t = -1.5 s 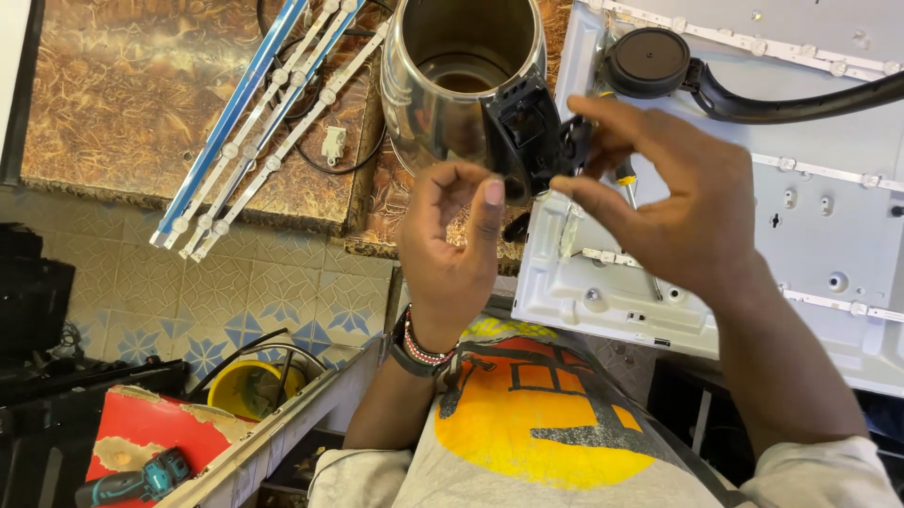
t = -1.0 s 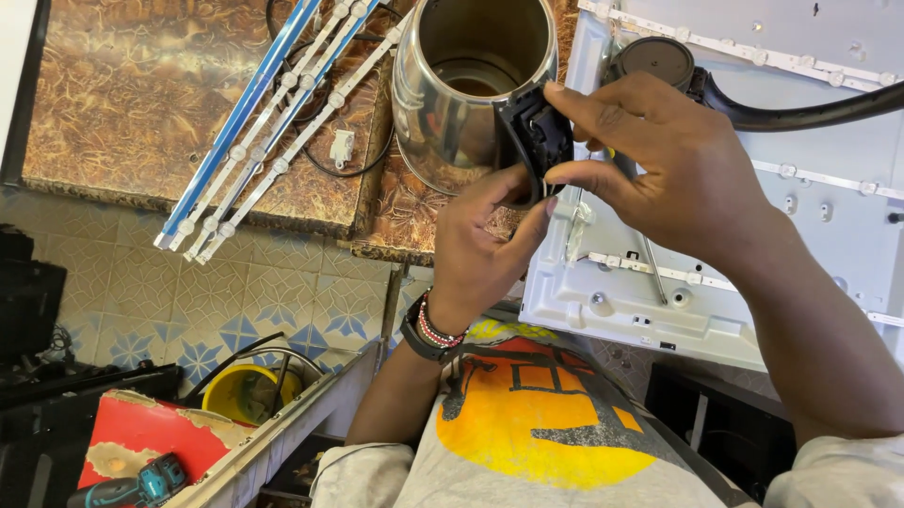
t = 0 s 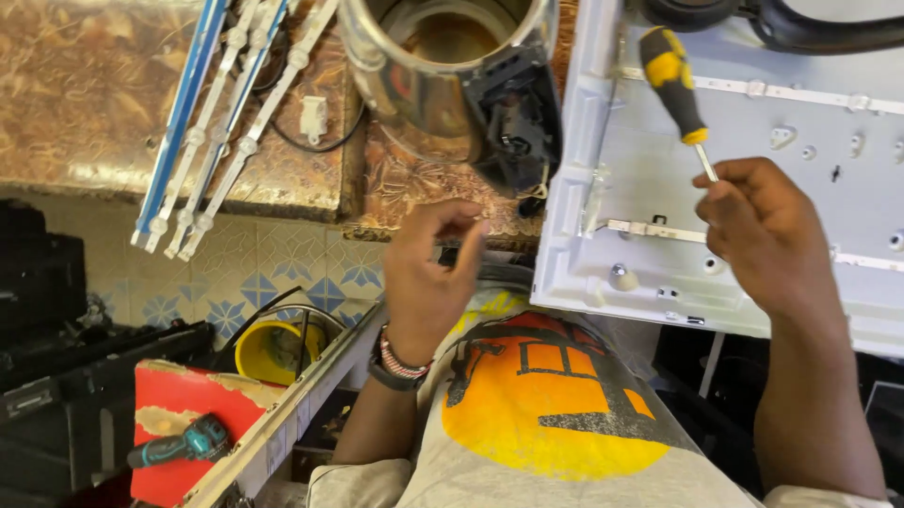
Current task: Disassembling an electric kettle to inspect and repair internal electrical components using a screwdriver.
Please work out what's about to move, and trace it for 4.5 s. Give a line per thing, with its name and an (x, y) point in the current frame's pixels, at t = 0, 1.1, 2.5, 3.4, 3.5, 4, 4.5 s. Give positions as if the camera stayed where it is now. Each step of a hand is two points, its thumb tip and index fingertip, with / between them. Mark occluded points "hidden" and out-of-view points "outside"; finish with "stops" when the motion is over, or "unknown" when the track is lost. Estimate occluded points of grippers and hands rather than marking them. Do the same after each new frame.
stainless steel electric kettle: (445, 68) (445, 68) (445, 68) (445, 68) (445, 68) (458, 32) (495, 29)
yellow and black screwdriver: (695, 138) (662, 183) (714, 371) (788, 364) (842, 356) outside outside
black wired kettle switch assembly: (517, 127) (517, 127) (517, 127) (517, 127) (517, 127) (533, 135) (536, 132)
black oval switch button: (531, 206) (429, 187) (441, 195) stops
tiny metal screw: hidden hidden (500, 273) (526, 263) (575, 244) (597, 192) (608, 190)
left hand: (485, 225)/(479, 211) (433, 202)/(424, 183) (487, 265)/(499, 238) (451, 254)/(496, 230) (471, 246)/(480, 210) (559, 180)/(513, 100) (526, 143)/(549, 100)
right hand: (712, 188)/(705, 187) (699, 218)/(688, 217) (639, 319)/(619, 294) (692, 308)/(675, 284) (754, 298)/(738, 271) (879, 273)/(834, 241) (872, 278)/(835, 247)

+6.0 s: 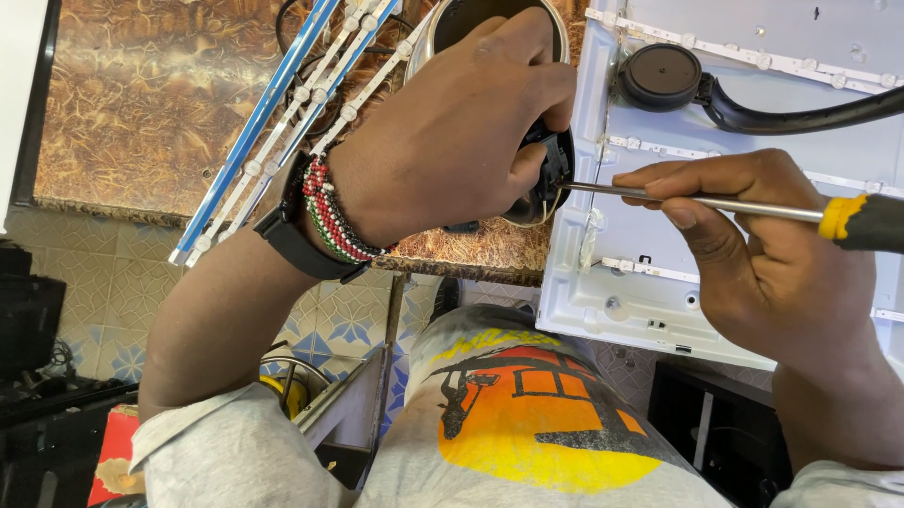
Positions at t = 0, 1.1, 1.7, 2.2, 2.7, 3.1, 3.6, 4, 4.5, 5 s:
stainless steel electric kettle: (497, 85) (497, 67) (488, 65) (488, 64) (485, 63) stops
yellow and black screwdriver: (831, 219) (768, 226) (813, 212) (798, 224) (809, 216) (807, 218) (815, 230) (818, 220) (819, 220) (818, 211)
left hand: (534, 143)/(548, 125) (539, 144)/(549, 129) (541, 154)/(548, 129) (552, 156)/(555, 123) (561, 150)/(559, 128) (560, 147)/(553, 122) (561, 147)/(556, 126) (541, 150)/(559, 126) (550, 183)/(555, 127) (547, 174)/(559, 123)
right hand: (679, 196)/(653, 185) (633, 206)/(604, 183) (642, 194)/(627, 182) (644, 201)/(612, 163) (643, 202)/(603, 152) (648, 190)/(619, 164) (645, 208)/(607, 164) (645, 200)/(600, 166) (646, 204)/(614, 156) (649, 194)/(601, 167)

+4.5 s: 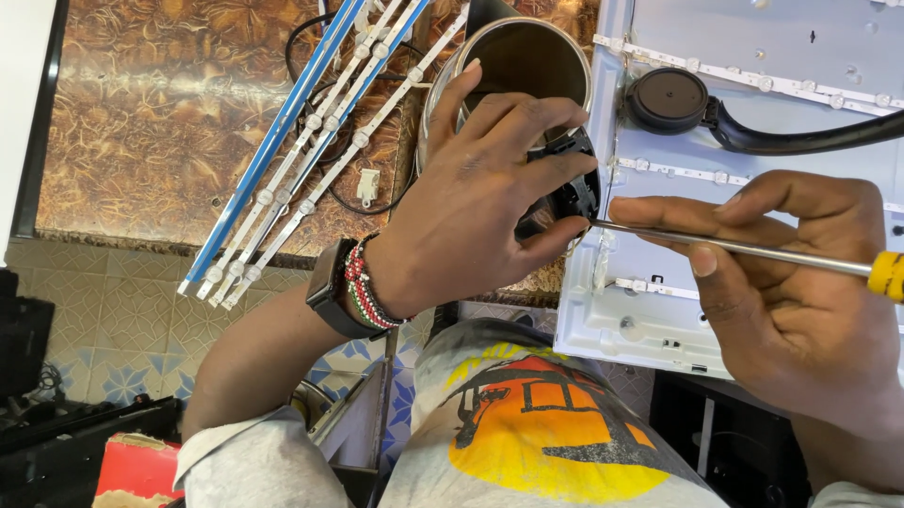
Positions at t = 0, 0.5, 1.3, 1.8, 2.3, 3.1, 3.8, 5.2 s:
yellow and black screwdriver: (873, 272) (872, 264) (880, 265) (844, 262) (833, 266) (857, 271) (876, 234) (867, 202)
black wired kettle switch assembly: (578, 195) (578, 192) hidden hidden hidden (577, 186) (581, 167) (585, 159)
left hand: (582, 221)/(587, 167) (581, 213)/(594, 164) (564, 197)/(571, 175) (559, 202)/(574, 172) (566, 212)/(571, 179) (577, 199)/(574, 208) (583, 192)/(579, 200) (603, 202)/(586, 184)
right hand: (690, 249)/(652, 199) (694, 241)/(639, 209) (694, 243)/(651, 198) (711, 245)/(702, 216) (753, 260)/(692, 226) (827, 257)/(832, 212) (812, 232)/(746, 204) (829, 218)/(846, 184)

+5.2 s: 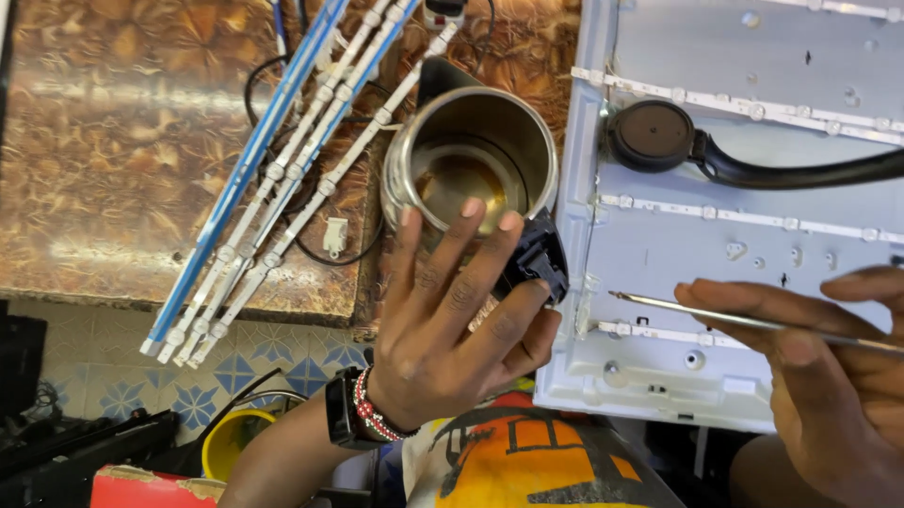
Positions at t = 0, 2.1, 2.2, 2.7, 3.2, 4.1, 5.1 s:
stainless steel electric kettle: (472, 176) (618, 243) (552, 203) (533, 182) (522, 189) (492, 196) (460, 183)
yellow and black screwdriver: (840, 340) (674, 282) stops
black wired kettle switch assembly: (538, 265) hidden (599, 366) (657, 382) (634, 410) (678, 463) (701, 365)
left hand: (557, 317)/(540, 291) (463, 284)/(473, 270) (425, 324)/(433, 301) (512, 310)/(477, 351) (546, 309)/(514, 337) (525, 289)/(494, 320) (525, 293)/(546, 272)
right hand: (803, 336)/(822, 295) (590, 418)/(576, 327) (609, 396)/(622, 349) (626, 376)/(679, 368) (612, 413)/(649, 378) (666, 471)/(659, 431) (664, 361)/(676, 343)

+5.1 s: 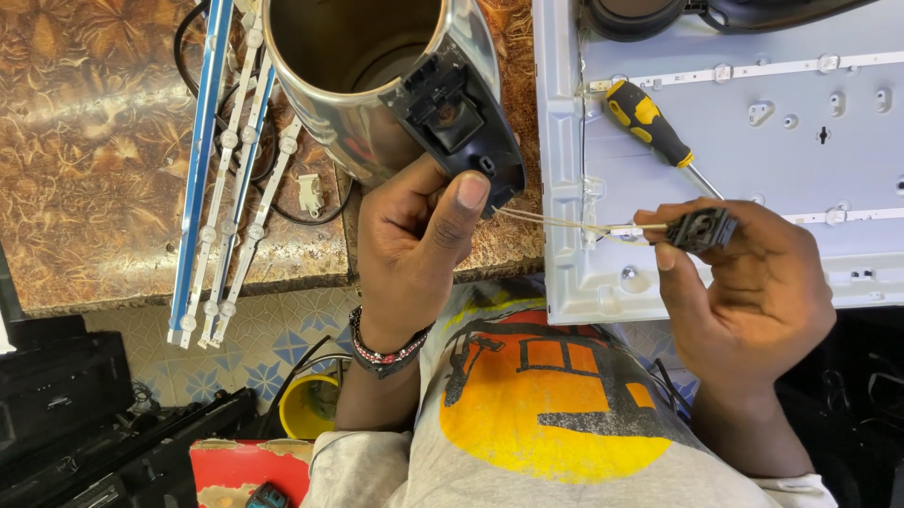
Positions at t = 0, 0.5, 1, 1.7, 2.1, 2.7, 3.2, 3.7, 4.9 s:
stainless steel electric kettle: (384, 82) (418, 86) stops
yellow and black screwdriver: (685, 161) (685, 161) (685, 161) (685, 161) (685, 161) (685, 161) (703, 159) (830, 365) (826, 362)
black wired kettle switch assembly: (701, 230) (539, 194) (507, 164) (511, 159) (516, 161) (517, 168) stops
left hand: (471, 186)/(501, 162) (502, 217)/(519, 233) (433, 146)/(433, 116) (441, 144)/(433, 115) (443, 146)/(441, 109) (388, 242)/(407, 224) (469, 269)/(493, 250) (500, 263)/(550, 273) (514, 264)/(569, 259)
right hand: (655, 234)/(669, 212) (538, 218)/(567, 185) (531, 190)/(523, 156) (535, 185)/(528, 146) (571, 192)/(529, 154) (646, 165)/(647, 130) (729, 189)/(730, 186) (722, 330)/(692, 303) (722, 323)/(690, 305)

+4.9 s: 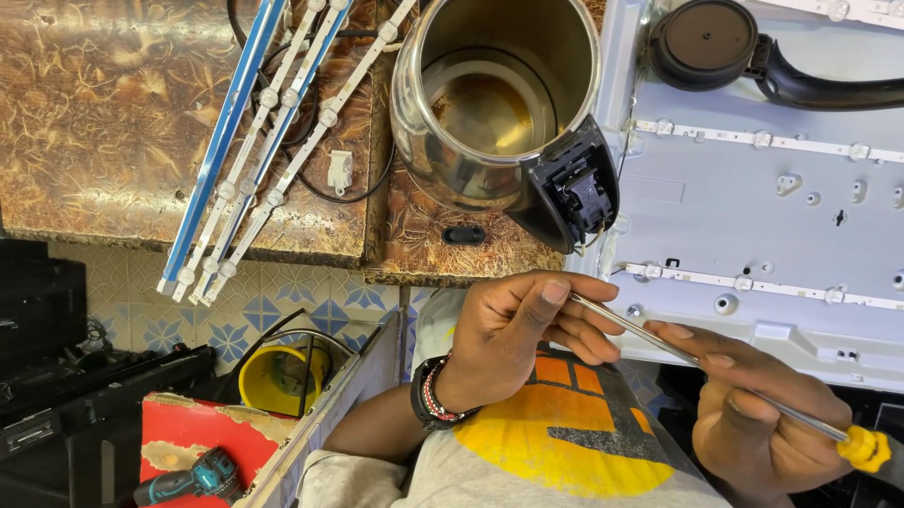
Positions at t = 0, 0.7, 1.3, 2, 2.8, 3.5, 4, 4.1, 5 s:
stainless steel electric kettle: (497, 106) (498, 101) (507, 93) (507, 92) (512, 93) (494, 116) (494, 116) (494, 116) (500, 96)
yellow and black screwdriver: (850, 443) (895, 385) (818, 351) (654, 286) (795, 377) (691, 209) (688, 197) stops
black oval switch button: (463, 234) (463, 234) (463, 234) (463, 234) (463, 234) (463, 234) (502, 273) (538, 308) (624, 198)
tiny metal screw: (569, 295) (605, 231) hidden hidden hidden hidden hidden hidden hidden
left hand: (558, 287)/(610, 292) (574, 255)/(548, 229) (590, 230)/(603, 193) (600, 226)/(589, 193) (627, 224)/(603, 189) (455, 257)/(435, 222) (504, 292)/(501, 273) (542, 326)/(537, 305) (576, 252)/(589, 198)
right hand: (747, 384)/(713, 359) (874, 341)/(790, 323) (812, 293)/(760, 269) (776, 294)/(689, 223) (739, 261)/(707, 258) (716, 242)/(719, 233) (728, 263)/(729, 259) (628, 332)/(649, 301) (602, 212)/(647, 186)

